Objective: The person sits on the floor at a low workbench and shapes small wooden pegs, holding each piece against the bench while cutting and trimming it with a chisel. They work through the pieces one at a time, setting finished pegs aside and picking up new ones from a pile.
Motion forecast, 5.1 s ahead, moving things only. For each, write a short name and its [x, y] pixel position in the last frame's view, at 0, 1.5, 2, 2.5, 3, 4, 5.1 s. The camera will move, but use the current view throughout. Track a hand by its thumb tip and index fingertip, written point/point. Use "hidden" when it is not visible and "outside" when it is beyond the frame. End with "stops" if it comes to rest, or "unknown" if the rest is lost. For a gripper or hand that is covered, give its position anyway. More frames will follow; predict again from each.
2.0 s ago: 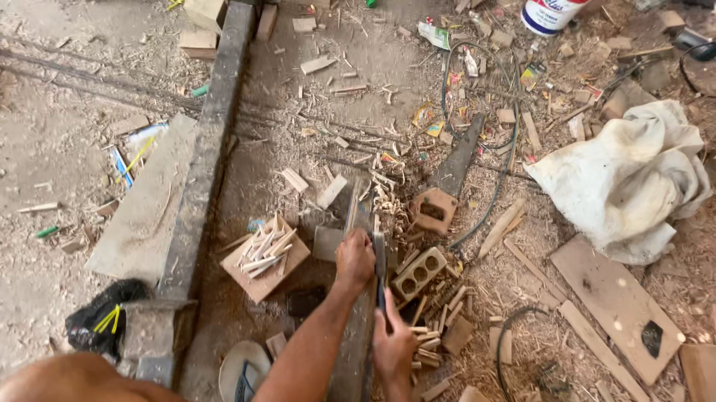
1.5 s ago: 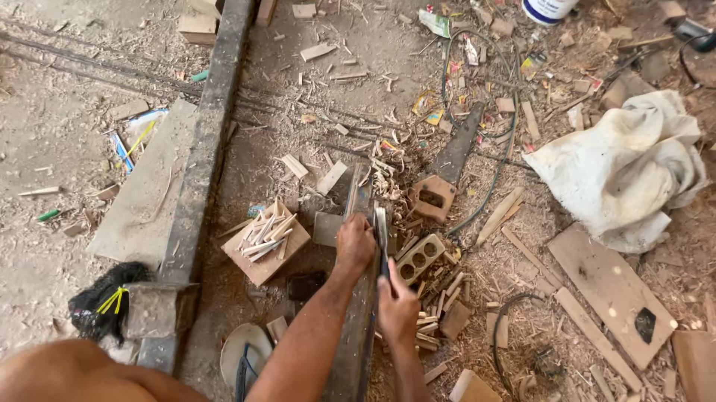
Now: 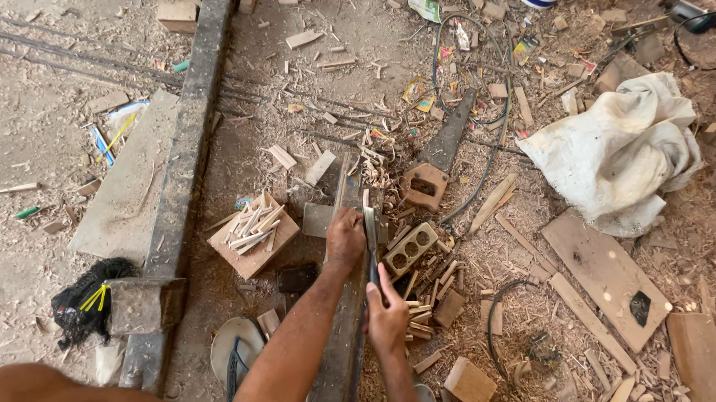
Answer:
black-handled chisel: [373, 259] [375, 245] [389, 258] [376, 243] [371, 251] [374, 255] [377, 246]
right hand: [372, 287]/[382, 265] [374, 274]/[381, 255] [390, 276]/[397, 258] [373, 265]/[383, 245] [370, 281]/[383, 259] [371, 275]/[383, 255] [374, 264]/[384, 244]

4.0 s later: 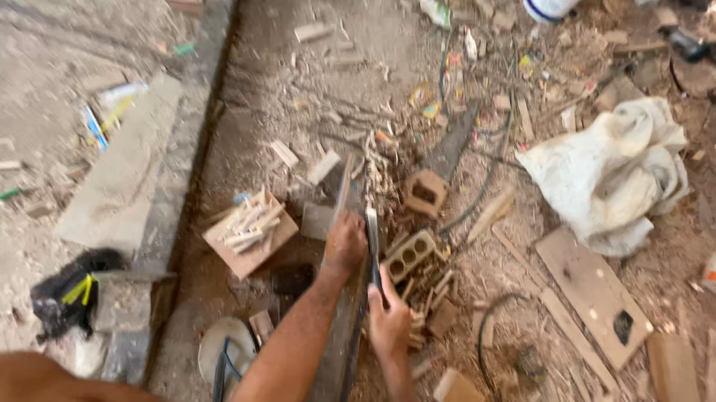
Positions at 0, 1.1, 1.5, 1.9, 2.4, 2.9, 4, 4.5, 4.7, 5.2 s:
black-handled chisel: [376, 262] [379, 254] [373, 272] [375, 273] [379, 282] [384, 258] [372, 268] [373, 263] stops
small wooden peg: [369, 208] [369, 212] [377, 207] [379, 212] [385, 194] [366, 209] [369, 208] stops
left hand: [362, 224]/[360, 222] [359, 230]/[363, 224] [363, 223]/[358, 224] [357, 214]/[357, 211] [376, 196]/[374, 203] [363, 210]/[362, 209] [360, 223]/[358, 224] stops
right hand: [372, 282]/[384, 263] [375, 272]/[386, 251] [371, 295]/[382, 272] [371, 301]/[386, 280] [376, 303]/[388, 282] [381, 281]/[394, 260] [368, 300]/[382, 279] [370, 289]/[382, 269] [371, 285]/[382, 265] [371, 280]/[381, 259]

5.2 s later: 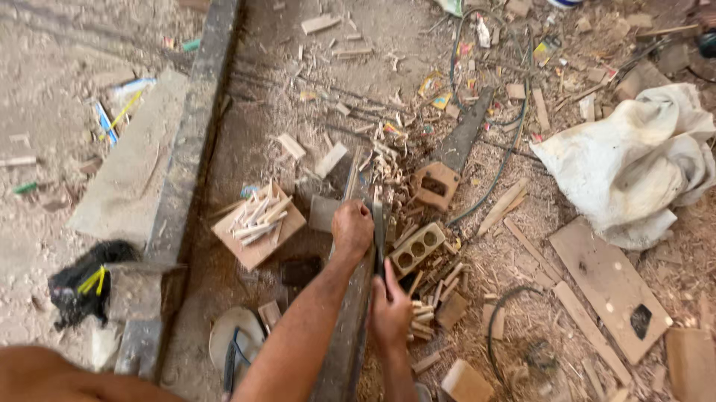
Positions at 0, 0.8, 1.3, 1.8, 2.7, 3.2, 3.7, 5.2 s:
black-handled chisel: [379, 254] [398, 261] [387, 246] [384, 251] [393, 247] [385, 253] [382, 247] [539, 265]
left hand: [366, 215]/[366, 214] [371, 215]/[369, 207] [372, 218]/[370, 215] [371, 216]/[369, 215] [371, 217]/[372, 215] [370, 217]/[369, 218] [370, 216]/[368, 216] [412, 312]/[411, 308]
right hand: [379, 274]/[390, 253] [397, 268]/[403, 250] [385, 269]/[396, 250] [383, 268]/[394, 247] [391, 271]/[400, 251] [385, 285]/[394, 265] [382, 268]/[391, 249] [540, 298]/[547, 271]

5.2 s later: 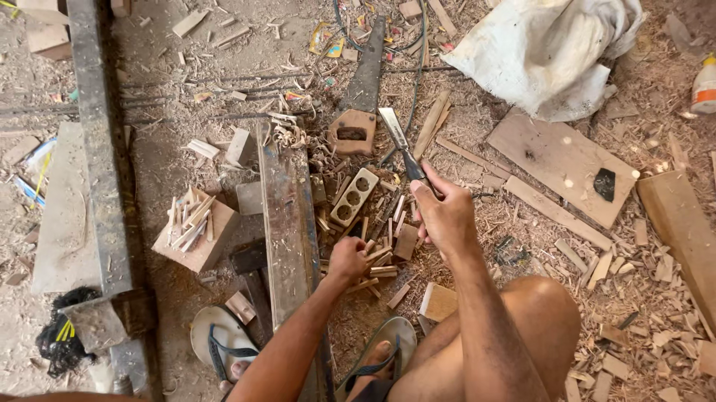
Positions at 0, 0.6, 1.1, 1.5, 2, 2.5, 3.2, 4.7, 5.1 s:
black-handled chisel: [409, 161] [383, 162] [329, 180] [299, 202] [295, 214] [295, 211] [294, 209] [298, 216] [293, 201]
small wooden peg: [368, 247] [330, 228] [287, 177] [284, 164] stops
left hand: [365, 253]/[365, 249] [323, 227]/[330, 228] [289, 188]/[286, 187] [287, 177]/[282, 174] [279, 182]/[278, 181] [277, 179]/[280, 179] [280, 181]/[283, 179] stops
right hand: [415, 189]/[424, 164] [391, 188]/[400, 167] [333, 212]/[341, 183] [305, 224]/[309, 201] [298, 237]/[309, 216] [295, 237]/[308, 216] [295, 223]/[305, 202] [298, 239]/[308, 216] [294, 222]/[304, 200]

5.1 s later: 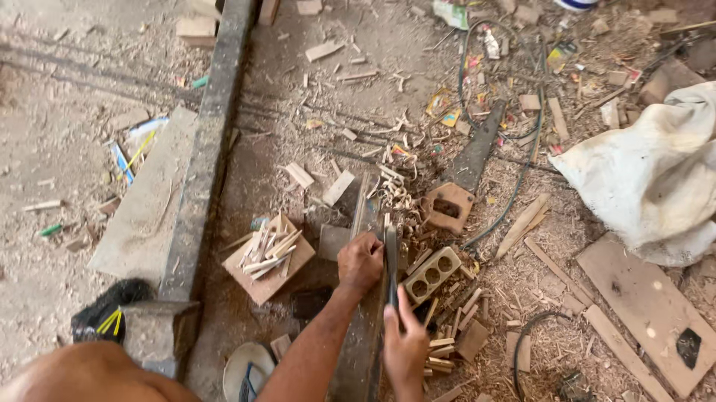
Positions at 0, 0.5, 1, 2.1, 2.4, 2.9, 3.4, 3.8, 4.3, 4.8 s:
black-handled chisel: [393, 279] [391, 280] [400, 285] [392, 284] [394, 276] [403, 285] [392, 285] [391, 296] [394, 279] [394, 269]
right hand: [389, 304]/[404, 281] [388, 304]/[401, 281] [397, 311]/[409, 288] [392, 314]/[402, 290] [394, 307]/[405, 284] [403, 306]/[410, 284] [389, 314]/[400, 291] [389, 322]/[401, 297] [391, 307]/[403, 283] [393, 306]/[402, 283]

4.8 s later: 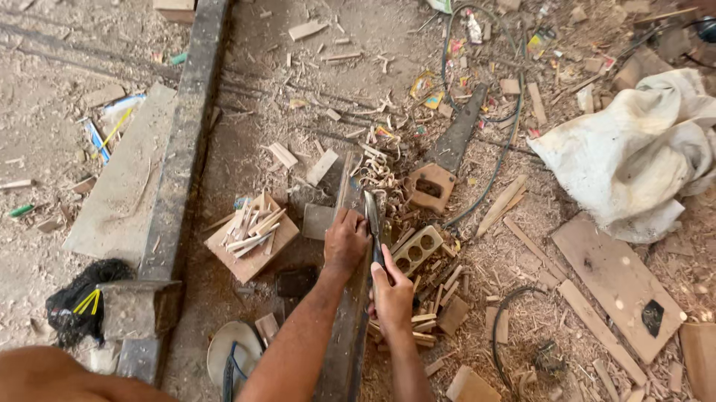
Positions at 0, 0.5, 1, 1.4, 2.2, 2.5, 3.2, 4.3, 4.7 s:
black-handled chisel: [377, 242] [379, 248] [373, 268] [371, 256] [383, 254] [380, 253] [374, 263] [376, 242] [424, 273]
right hand: [376, 277]/[386, 256] [376, 270]/[388, 249] [370, 297]/[383, 275] [370, 282]/[381, 261] [382, 281]/[392, 260] [378, 281]/[389, 260] [374, 289]/[386, 269] [376, 270]/[385, 251] [427, 306]/[435, 283]

